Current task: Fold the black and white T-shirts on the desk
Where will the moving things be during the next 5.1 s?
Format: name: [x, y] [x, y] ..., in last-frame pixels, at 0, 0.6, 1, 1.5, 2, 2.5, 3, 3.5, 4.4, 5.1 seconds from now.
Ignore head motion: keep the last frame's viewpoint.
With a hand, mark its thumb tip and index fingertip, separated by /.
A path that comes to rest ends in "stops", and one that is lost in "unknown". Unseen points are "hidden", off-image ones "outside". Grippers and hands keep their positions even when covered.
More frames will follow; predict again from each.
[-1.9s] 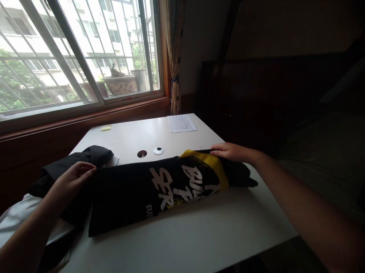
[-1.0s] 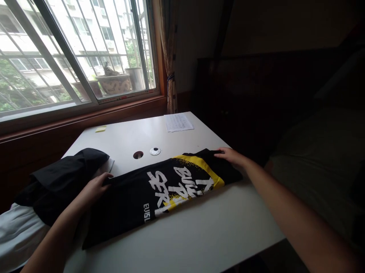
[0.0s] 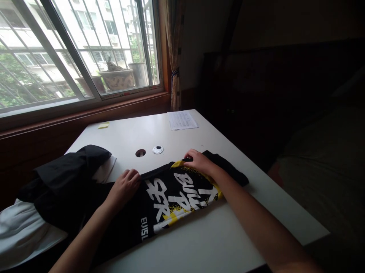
left hand: [139, 181]/[141, 181] [119, 184]/[118, 184] [112, 185]/[113, 184] [105, 187]/[108, 188] [150, 173]/[151, 169] [177, 165]/[178, 161] [176, 171]/[180, 173] [180, 171]/[184, 171] [178, 159]/[176, 161] [168, 159]/[167, 155]
right hand: [183, 164]/[185, 161] [184, 160]/[182, 155] [182, 161]/[182, 159] [184, 158]/[183, 157] [195, 157]/[195, 156] [216, 164]/[211, 164] [221, 168]/[218, 167] [226, 162]/[223, 160] [209, 152]/[210, 152] [211, 151]/[213, 147]

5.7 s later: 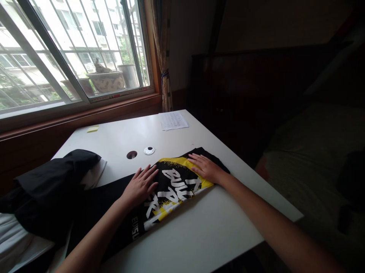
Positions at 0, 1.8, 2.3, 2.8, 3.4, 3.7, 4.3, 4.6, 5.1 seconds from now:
black T-shirt with yellow and white print: [157, 196] [157, 197] [153, 211] [157, 213] [158, 196] [158, 197] [157, 202] [156, 204] [158, 198]
left hand: [157, 184]/[160, 170] outside/[83, 257] unknown
right hand: [192, 169]/[186, 160] [237, 173]/[231, 169] [262, 170]/[264, 167] [233, 145]/[234, 138] [192, 201]/[190, 196] [194, 207]/[190, 207] [196, 220]/[193, 216] [194, 208]/[189, 208] [196, 166]/[193, 158]

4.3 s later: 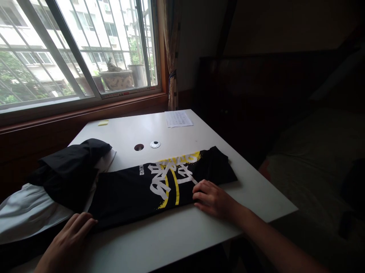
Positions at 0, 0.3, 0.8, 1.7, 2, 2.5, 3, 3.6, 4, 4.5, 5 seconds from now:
left hand: [83, 229]/[99, 223] [96, 229]/[114, 214] [145, 175]/[145, 164] [131, 169]/[130, 171] [130, 169]/[129, 171] [128, 169]/[126, 171] [126, 169]/[125, 169] [125, 169]/[125, 161] stops
right hand: [197, 204]/[194, 201] [196, 192]/[191, 192] [199, 160]/[196, 153] [216, 148]/[218, 145] [217, 149]/[217, 145] [195, 161]/[195, 159] [205, 155]/[210, 148] [212, 155]/[212, 149] [176, 167]/[179, 155] [189, 159]/[191, 152] [191, 158]/[194, 151]

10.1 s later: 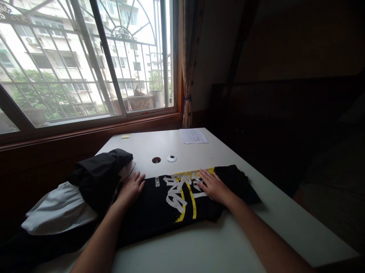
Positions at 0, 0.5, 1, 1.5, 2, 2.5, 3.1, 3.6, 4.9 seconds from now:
left hand: [144, 182]/[145, 176] [144, 182]/[144, 176] [144, 182]/[144, 175] [144, 182]/[144, 176] [144, 182]/[145, 176] [145, 183]/[146, 175] [171, 201]/[176, 189] [165, 197]/[168, 184] [136, 188]/[136, 180]
right hand: [199, 181]/[198, 172] [221, 173]/[225, 168] [199, 180]/[199, 170] [213, 177]/[216, 168] [208, 177]/[207, 168] [195, 188]/[192, 175] [200, 182]/[200, 171] [215, 175]/[217, 168] [244, 175]/[254, 177]

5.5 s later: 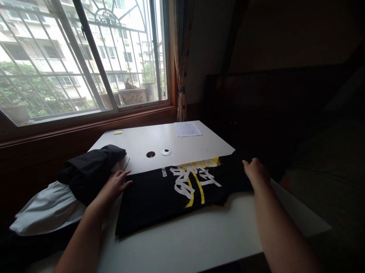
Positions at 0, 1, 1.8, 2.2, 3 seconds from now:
black T-shirt with yellow and white print: [185, 188] [172, 194] [158, 200] [160, 197] [160, 194]
left hand: [131, 181]/[131, 172] [129, 177]/[132, 171] [130, 170]/[132, 165] [142, 183]/[136, 165] [135, 177]/[129, 159]
right hand: [243, 161]/[250, 161] [192, 153]/[192, 147] [139, 174]/[139, 169] [172, 168]/[170, 168] [184, 178]/[181, 168]

